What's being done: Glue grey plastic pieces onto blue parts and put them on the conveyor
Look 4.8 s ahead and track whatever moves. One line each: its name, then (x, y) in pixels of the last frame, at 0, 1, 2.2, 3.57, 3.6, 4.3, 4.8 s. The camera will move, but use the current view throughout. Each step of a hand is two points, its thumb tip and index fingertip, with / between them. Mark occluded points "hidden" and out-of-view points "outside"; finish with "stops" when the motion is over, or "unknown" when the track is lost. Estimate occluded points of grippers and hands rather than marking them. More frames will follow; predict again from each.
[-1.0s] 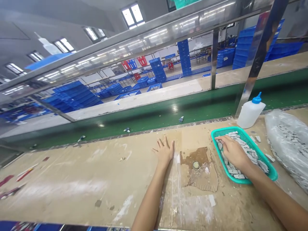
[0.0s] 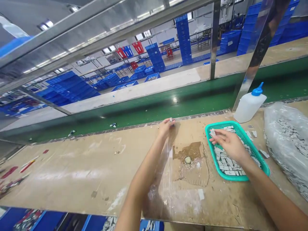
blue plastic part: (171, 120) (169, 137) (173, 134) (193, 150) (193, 150) (196, 153) (190, 150)
small grey plastic piece: (213, 133) (185, 158) (185, 154) (185, 152) (185, 152) (185, 152) (183, 148)
left hand: (174, 121)/(173, 120) (169, 136)/(171, 135) (170, 137)/(171, 137) (186, 157)/(186, 151) (186, 157)/(186, 151) (187, 158)/(189, 152) (182, 152)/(183, 143)
right hand: (211, 134)/(210, 132) (190, 161)/(186, 161) (190, 160)/(183, 158) (193, 153)/(181, 151) (193, 154)/(181, 151) (191, 156)/(181, 155) (193, 150)/(188, 144)

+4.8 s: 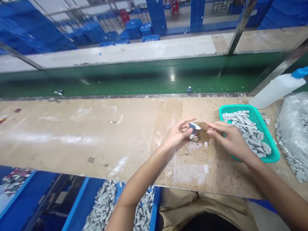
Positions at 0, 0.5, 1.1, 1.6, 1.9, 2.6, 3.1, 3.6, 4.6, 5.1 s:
blue plastic part: (194, 129) (181, 121) (167, 84) (114, 88) stops
blue plastic part: (190, 90) (190, 90) (190, 90) (183, 83) (200, 106) (174, 124) (174, 126) (172, 126) (187, 130) (191, 134)
small grey plastic piece: (195, 126) (180, 117) hidden hidden hidden hidden hidden hidden hidden hidden
small grey plastic piece: hidden hidden hidden (235, 121) (234, 122) (199, 135) (194, 137) (192, 135) (200, 128) (196, 132)
left hand: (195, 130)/(195, 121) (180, 127)/(180, 116) (167, 87)/(163, 79) (173, 89)/(173, 87) (186, 109)/(188, 103) (187, 123)/(185, 118) (187, 123)/(186, 119) (186, 122)/(186, 119) (196, 135)/(197, 126) (198, 139)/(199, 129)
right hand: (209, 129)/(203, 123) (226, 130)/(226, 129) (226, 132)/(221, 130) (235, 119)/(230, 118) (232, 123)/(226, 118) (201, 136)/(199, 134) (198, 140)/(195, 139) (200, 137)/(193, 133) (207, 132)/(200, 127) (205, 135)/(195, 132)

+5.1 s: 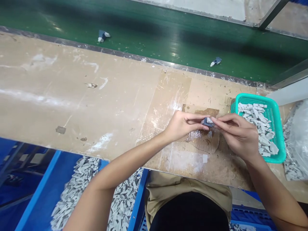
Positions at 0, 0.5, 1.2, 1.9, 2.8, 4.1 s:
blue plastic part: (207, 123) (215, 122) (190, 48) (85, 9) stops
blue plastic part: (216, 62) (216, 62) (216, 62) (207, 43) (218, 105) (191, 106)
small grey plastic piece: (209, 120) (208, 121) (179, 56) hidden hidden hidden
small grey plastic piece: hidden hidden hidden (233, 114) (238, 111) (204, 122)
left hand: (210, 129)/(212, 117) (211, 130)/(212, 121) (181, 59)/(175, 56) (190, 60)/(191, 52) (207, 111)/(206, 102) (201, 106)/(203, 101)
right hand: (218, 126)/(210, 120) (216, 127)/(206, 126) (236, 114)/(239, 117) (234, 121)/(231, 113) (237, 114)/(235, 112) (211, 127)/(204, 123)

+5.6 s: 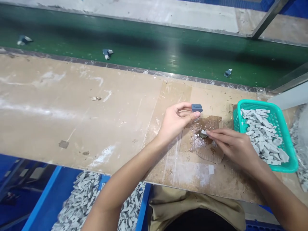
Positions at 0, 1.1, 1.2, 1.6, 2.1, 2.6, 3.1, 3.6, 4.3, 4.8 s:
blue plastic part: (197, 108) (207, 131) (206, 131) (200, 131) (192, 123) (174, 102) (158, 63) (139, 57) stops
blue plastic part: (228, 73) (228, 73) (228, 73) (228, 73) (228, 73) (228, 73) (228, 73) (241, 76) outside (206, 105)
small grey plastic piece: (204, 132) (215, 128) (213, 127) (209, 128) (210, 120) (187, 95) hidden hidden hidden hidden
small grey plastic piece: hidden hidden hidden hidden hidden hidden hidden (253, 117) (234, 124) (208, 131)
left hand: (206, 115)/(197, 109) (213, 135)/(215, 127) (214, 135)/(215, 127) (210, 134)/(211, 128) (214, 126)/(207, 117) (190, 98)/(187, 94) (174, 61)/(167, 56) (206, 84)/(201, 76) (236, 133)/(227, 117) (197, 109)/(195, 99)
right hand: (216, 136)/(207, 133) (226, 135)/(218, 129) (226, 135)/(217, 129) (224, 135)/(208, 132) (247, 126)/(235, 116) (246, 124)/(237, 117) (243, 127)/(236, 125) (255, 119)/(254, 121) (235, 131)/(229, 126) (215, 136)/(210, 134)

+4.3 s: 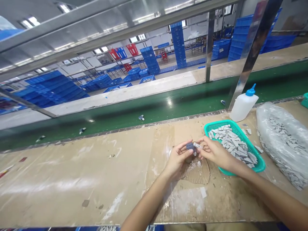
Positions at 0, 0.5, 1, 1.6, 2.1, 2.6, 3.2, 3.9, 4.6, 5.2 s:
blue plastic part: (190, 147) (168, 141) (170, 143) (174, 144) (173, 142) (180, 147) (191, 157) (190, 158) (170, 142) (150, 126)
small grey plastic piece: (196, 145) (187, 155) (186, 157) (185, 156) (183, 156) (187, 148) (184, 152) (185, 152) (171, 137) hidden
left hand: (195, 151)/(193, 141) (173, 142)/(173, 135) (175, 144)/(175, 140) (177, 145)/(176, 142) (174, 144)/(173, 142) (181, 150)/(178, 146) (189, 159)/(187, 153) (188, 157)/(186, 152) (171, 138)/(170, 134) (160, 113)/(156, 112)
right hand: (196, 150)/(196, 147) (191, 158)/(189, 157) (192, 159)/(188, 158) (191, 159)/(185, 158) (191, 157)/(183, 155) (195, 152)/(185, 146) (196, 154)/(183, 150) (191, 156)/(182, 155) (221, 142)/(216, 137) (217, 141)/(212, 141)

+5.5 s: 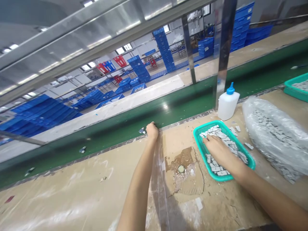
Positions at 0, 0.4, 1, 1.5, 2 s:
blue plastic part: (164, 129) (167, 132) (158, 171) (158, 171) (143, 169)
small grey plastic piece: hidden hidden (192, 154) (181, 160) (181, 167)
left hand: (158, 123)/(157, 123) (169, 131)/(165, 128) (175, 161)/(177, 149) (182, 166)/(180, 157) (165, 152)/(167, 147)
right hand: (213, 144)/(205, 144) (209, 142)/(203, 144) (190, 159)/(190, 154) (181, 165)/(181, 161) (182, 167)/(181, 165)

